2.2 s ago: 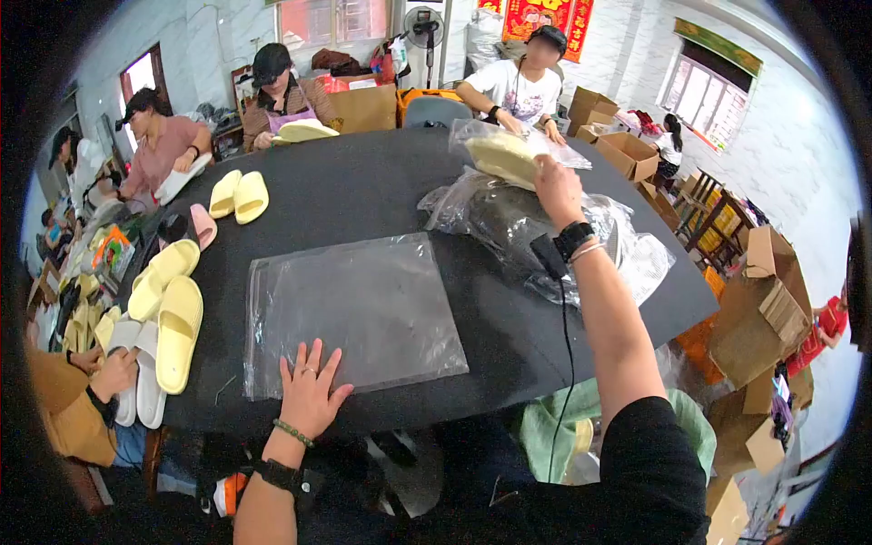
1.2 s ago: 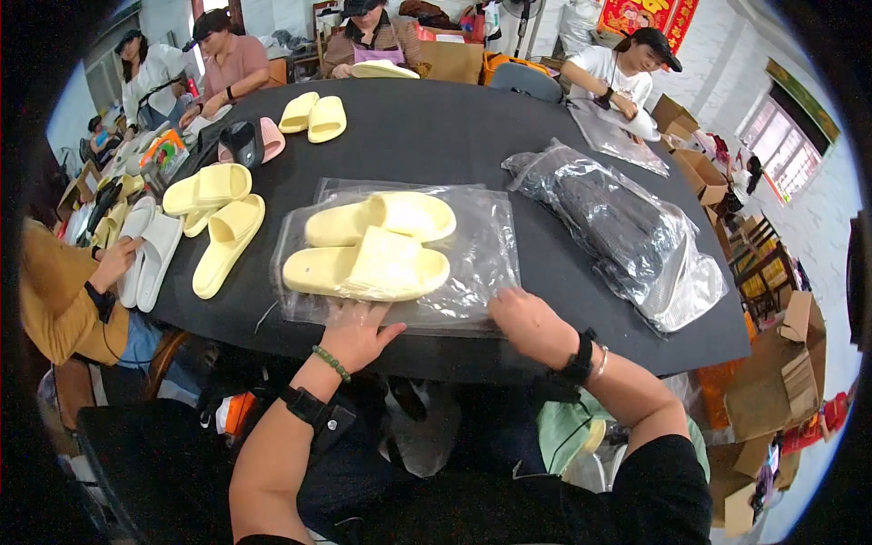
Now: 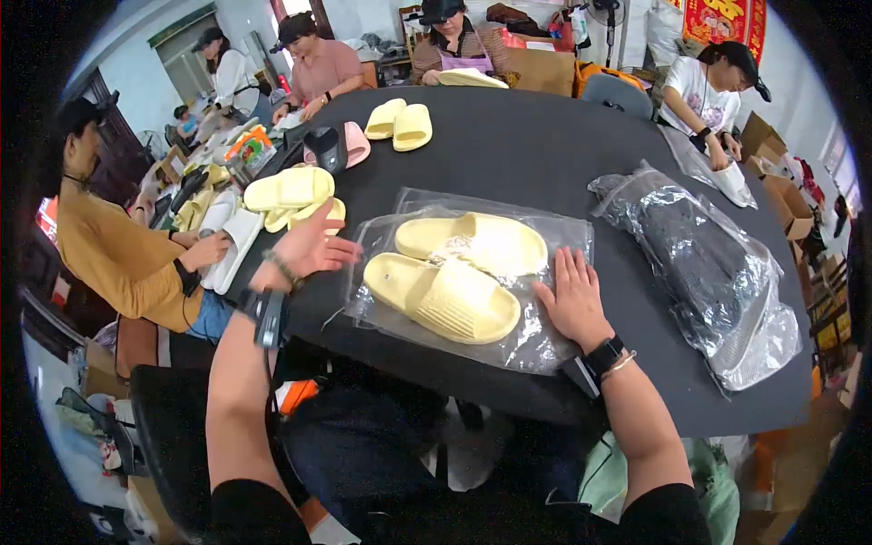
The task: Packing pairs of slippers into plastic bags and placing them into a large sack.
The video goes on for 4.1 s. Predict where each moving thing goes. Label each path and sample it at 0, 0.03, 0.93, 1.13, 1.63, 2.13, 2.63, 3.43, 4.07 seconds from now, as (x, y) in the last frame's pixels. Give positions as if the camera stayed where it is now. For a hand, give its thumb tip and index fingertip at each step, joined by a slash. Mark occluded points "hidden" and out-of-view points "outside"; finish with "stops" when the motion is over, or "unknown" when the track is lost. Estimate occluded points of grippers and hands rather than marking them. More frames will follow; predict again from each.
pair of yellow slippers: (456, 272) (456, 272) (456, 272) (461, 263) (475, 269) (359, 236) (446, 241) (448, 275) (294, 179)
clear plastic bag: (463, 286) (463, 286) (470, 279) (474, 276) (483, 274) stops
left hand: (338, 204)/(350, 228) (346, 197)/(359, 224) (371, 234)/(382, 238) (397, 256)/(404, 238) (473, 273)/(485, 246) (365, 236)/(374, 226) (432, 224)/(430, 222) (440, 272)/(440, 271) (394, 238)/(390, 210)

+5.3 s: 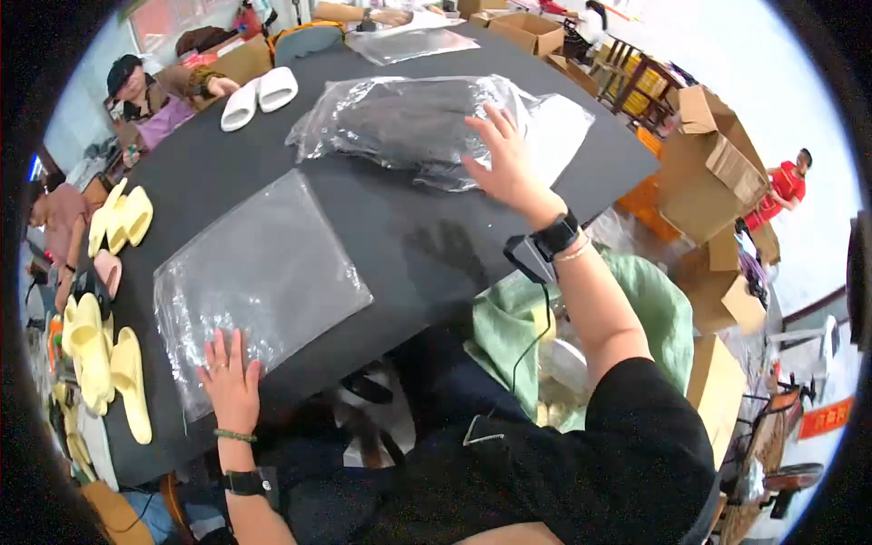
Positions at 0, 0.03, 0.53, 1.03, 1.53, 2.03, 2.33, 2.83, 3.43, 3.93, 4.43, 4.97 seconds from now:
bagged black slippers: (409, 125) (409, 125) (398, 118) (389, 97) (394, 112) stops
bagged white slippers: (556, 134) (556, 134) (556, 134) (556, 134) (528, 102) (516, 125) stops
large green woven sack: (572, 341) (572, 341) (572, 341) (572, 341) (572, 341) (572, 341) (572, 341) (586, 361) (576, 357) stops
bunch of bagged white and dark slippers: (561, 365) (561, 365) (561, 365) (561, 365) (561, 365) (561, 365) (561, 365) (561, 365) (561, 365) (569, 361) (576, 372) (613, 348)
left hand: (254, 362)/(236, 334) (251, 363)/(233, 334) (254, 368)/(233, 341) (256, 366)/(237, 338) (257, 369)/(238, 341) (241, 358)/(230, 329) (234, 360)/(224, 331) stops
right hand: (459, 159)/(461, 118) (474, 162)/(477, 119) (454, 155)/(435, 128) (455, 125)/(466, 94) (501, 136)/(519, 147) (572, 226)/(569, 222) (588, 338)/(593, 331) (669, 365)/(676, 365) (573, 349)/(569, 297) (567, 360)/(560, 332) (584, 350)/(580, 347) (658, 314)/(647, 282)

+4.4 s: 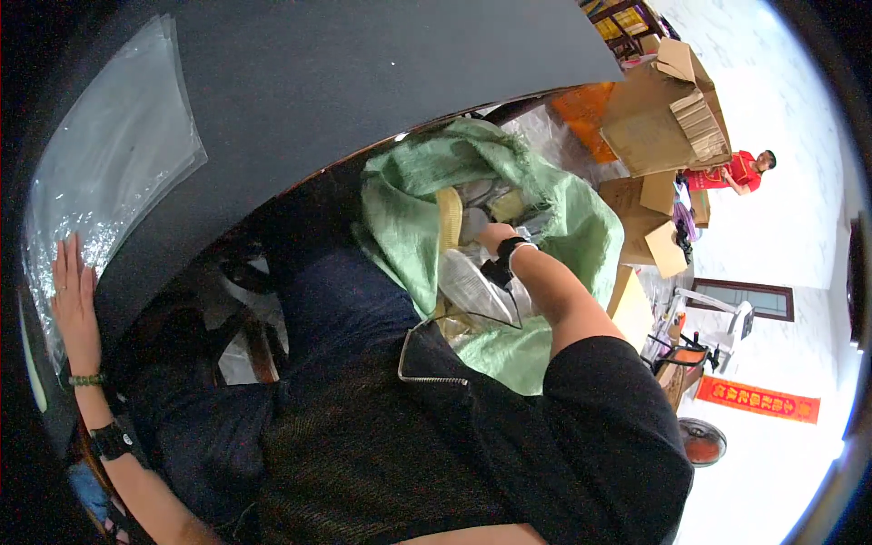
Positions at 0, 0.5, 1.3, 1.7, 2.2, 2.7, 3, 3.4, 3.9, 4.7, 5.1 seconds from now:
bunch of bagged white and dark slippers: (480, 272) (550, 246) hidden outside (310, 8) stops
bagged yellow slippers: hidden hidden (481, 274) (481, 274) (481, 274) (481, 274) (477, 269) (477, 274) (478, 280) (481, 291) (515, 275)
right hand: (487, 245)/(483, 241) (593, 225)/(585, 185) unknown

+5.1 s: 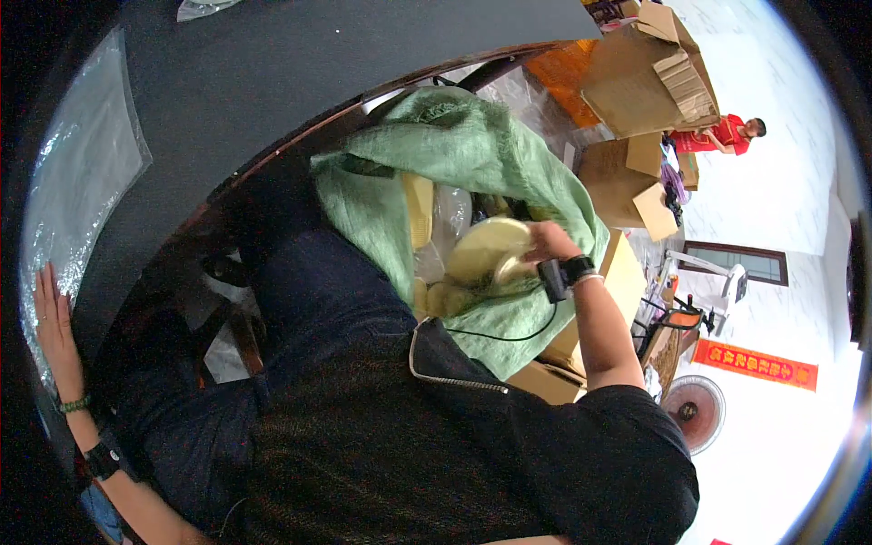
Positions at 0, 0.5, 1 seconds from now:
bagged yellow slippers: (490, 252) (674, 99) hidden
left hand: (59, 298)/(48, 268) (61, 295)/(49, 265) (79, 311)/(60, 284)
right hand: (523, 258)/(517, 233) (726, 127)/(738, 110) unknown

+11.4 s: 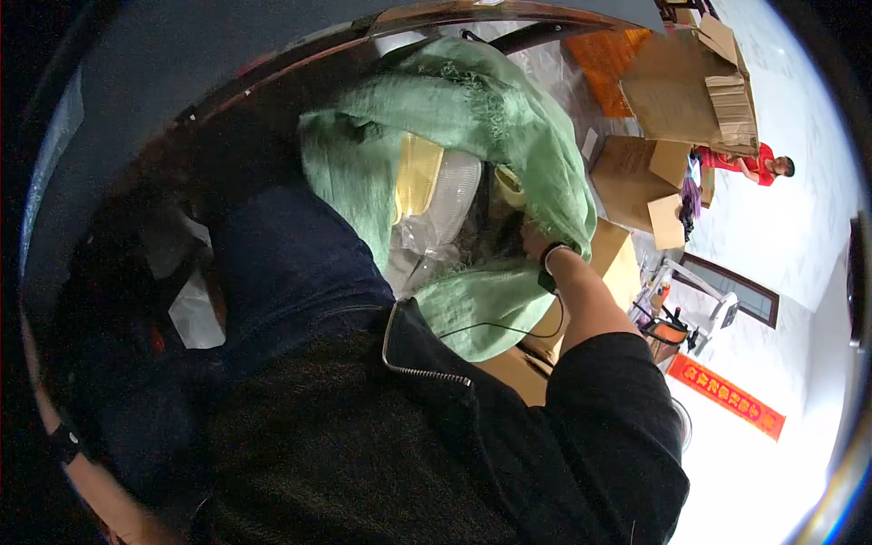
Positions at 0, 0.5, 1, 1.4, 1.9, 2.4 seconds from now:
bagged yellow slippers: (507, 198) (458, 216) (590, 134) (767, 36) hidden hidden
right hand: (520, 234)/(521, 223) (480, 219)/(475, 214) (630, 197)/(646, 162) (773, 110)/(796, 110) unknown

